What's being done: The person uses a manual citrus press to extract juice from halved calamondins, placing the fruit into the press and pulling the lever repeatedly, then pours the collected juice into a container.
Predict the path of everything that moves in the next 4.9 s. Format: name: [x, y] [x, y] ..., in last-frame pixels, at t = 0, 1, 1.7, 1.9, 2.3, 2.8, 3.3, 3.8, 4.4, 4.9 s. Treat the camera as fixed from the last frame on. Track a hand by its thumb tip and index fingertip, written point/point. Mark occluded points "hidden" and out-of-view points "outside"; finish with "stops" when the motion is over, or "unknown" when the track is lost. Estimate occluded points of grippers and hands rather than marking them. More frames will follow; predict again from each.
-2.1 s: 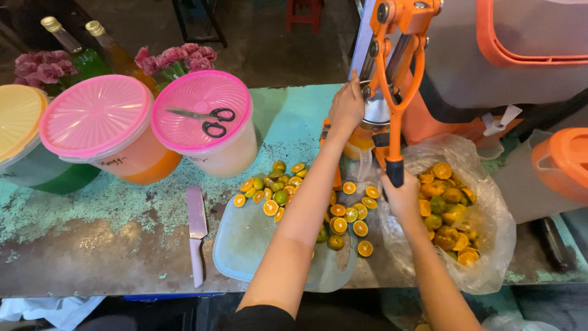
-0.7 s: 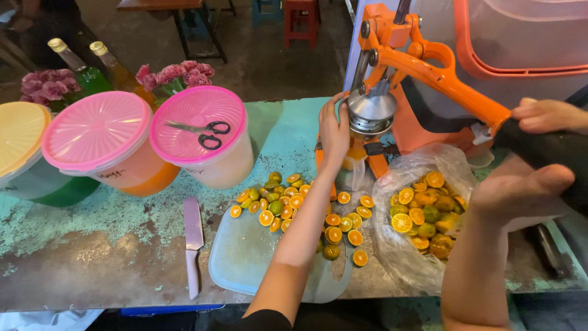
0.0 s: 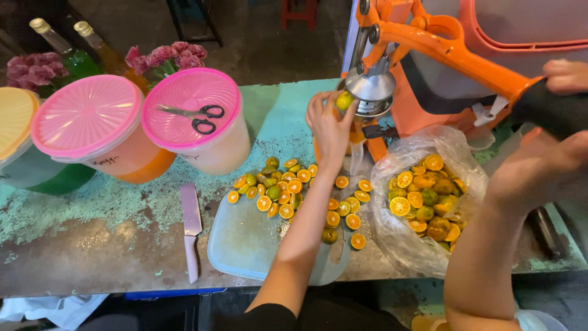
orange citrus press lever with black grip: [487, 74] [379, 122] stops
green-yellow calamondin half: [345, 101] [332, 96] [336, 81] [342, 84] stops
left hand: [353, 105]/[340, 93] [317, 95]/[339, 90] [340, 84]/[342, 71] [348, 89]/[345, 74] [349, 89]/[348, 73] [349, 90]/[346, 74] [348, 89]/[346, 72] stops
right hand: [582, 145]/[547, 100] [361, 176]/[389, 173] stops

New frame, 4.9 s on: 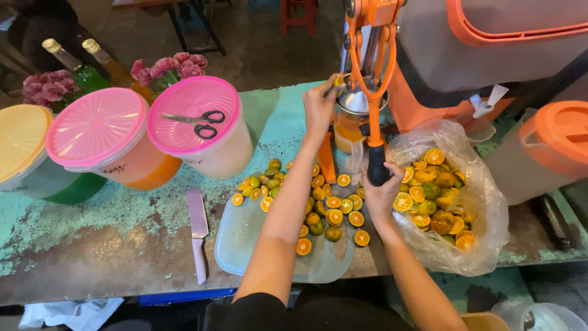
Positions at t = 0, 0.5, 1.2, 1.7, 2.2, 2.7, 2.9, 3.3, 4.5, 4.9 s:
green-yellow calamondin half: [338, 82] [364, 88] [449, 160] hidden hidden hidden hidden hidden hidden hidden
yellow-orange calamondin half: hidden hidden hidden hidden hidden hidden hidden hidden [298, 171] [308, 165]
bunch of cut calamondin halves: [262, 187] [262, 187] [262, 187] [262, 187] [262, 187] [262, 187] [262, 187] [273, 181] [259, 172] [255, 159]
left hand: [338, 89]/[338, 72] [368, 97]/[369, 79] [454, 187]/[457, 160] [304, 175]/[294, 168] [308, 185]/[298, 168] [307, 200]/[306, 180] [304, 191]/[298, 172] [248, 176]/[252, 169] [306, 173]/[287, 152] [319, 172]/[311, 153]

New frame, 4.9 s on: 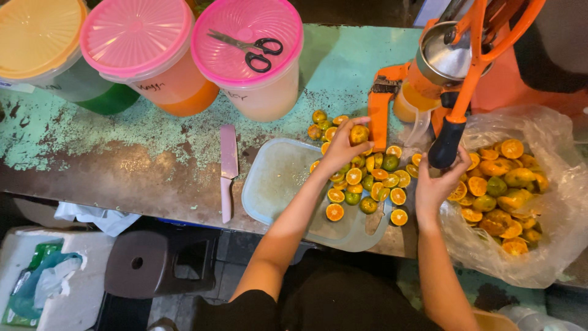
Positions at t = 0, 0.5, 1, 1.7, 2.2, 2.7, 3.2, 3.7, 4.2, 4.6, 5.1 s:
orange citrus press lever with black grip: [471, 80] [487, 102] [523, 86] [511, 103] outside outside [570, 96] [486, 95] [463, 83] stops
yellow-orange calamondin half: [359, 134] [366, 132] [407, 85] [427, 69] [421, 70] [440, 56] hidden hidden hidden hidden hidden
left hand: [371, 145]/[367, 121] [379, 143]/[364, 109] [422, 99]/[387, 57] [439, 85]/[412, 37] [435, 80]/[399, 39] [471, 65]/[433, 1] [428, 26]/outside [440, 11]/outside [438, 13]/outside stops
right hand: [425, 154]/[456, 147] [445, 191]/[483, 187] [488, 195]/[552, 186] [478, 210]/[530, 203] outside outside [557, 230]/outside [449, 163]/[461, 163] [429, 136]/[440, 136] stops

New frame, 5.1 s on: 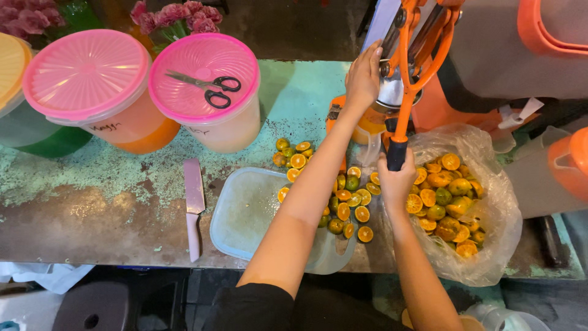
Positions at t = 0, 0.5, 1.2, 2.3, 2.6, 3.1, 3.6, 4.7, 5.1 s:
orange citrus press lever with black grip: [405, 107] [406, 106] [457, 120] [452, 123] [425, 119] [409, 108] [437, 122] [431, 124] [421, 123]
left hand: [377, 51]/[379, 40] [376, 51]/[379, 42] [380, 52]/[378, 42] [377, 56]/[374, 47] [381, 57]/[372, 46] [384, 56]/[369, 44] [381, 57]/[365, 46] [383, 61]/[365, 48] [384, 63]/[366, 50]
right hand: [383, 153]/[393, 154] [382, 154]/[391, 153] [446, 197]/[456, 190] [443, 196]/[450, 187] [405, 177]/[414, 163] [387, 157]/[397, 152] [425, 194]/[432, 185] [413, 191]/[426, 181] [400, 180]/[408, 178]

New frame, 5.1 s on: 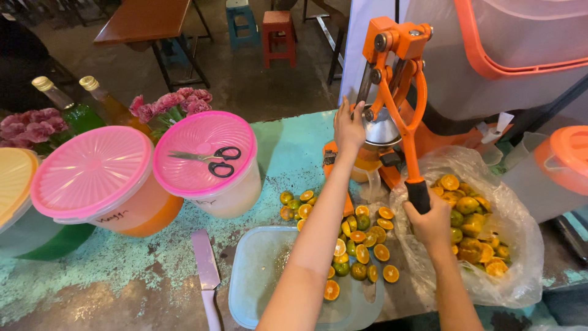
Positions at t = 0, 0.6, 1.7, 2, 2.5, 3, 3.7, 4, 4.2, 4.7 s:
orange citrus press lever with black grip: [410, 147] [397, 143] [396, 145] [423, 149] [404, 148] [400, 143] [410, 145] [398, 143] [395, 141] [433, 148]
right hand: [406, 202]/[412, 198] [388, 193]/[395, 185] [388, 192]/[395, 181] [429, 214]/[437, 204] [399, 198]/[405, 194] [395, 191]/[401, 183] [408, 200]/[414, 198] [390, 189]/[394, 184] [389, 191]/[393, 184] [445, 220]/[450, 207]

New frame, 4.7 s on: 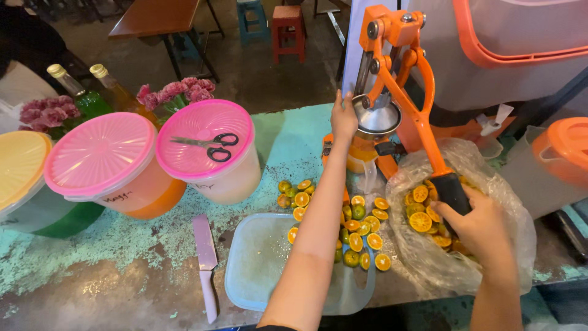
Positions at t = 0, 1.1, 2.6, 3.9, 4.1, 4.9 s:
orange citrus press lever with black grip: [426, 134] [423, 131] [415, 131] [449, 120] [467, 103] [513, 48]
left hand: [350, 93]/[339, 90] [353, 89]/[340, 85] [352, 93]/[337, 87] [349, 101]/[336, 96] [350, 96]/[335, 90] [379, 117]/[364, 99]
right hand: [435, 205]/[442, 193] [430, 200]/[440, 190] [415, 195]/[421, 192] [509, 203]/[531, 182] [556, 193]/[547, 156] outside/[564, 65]

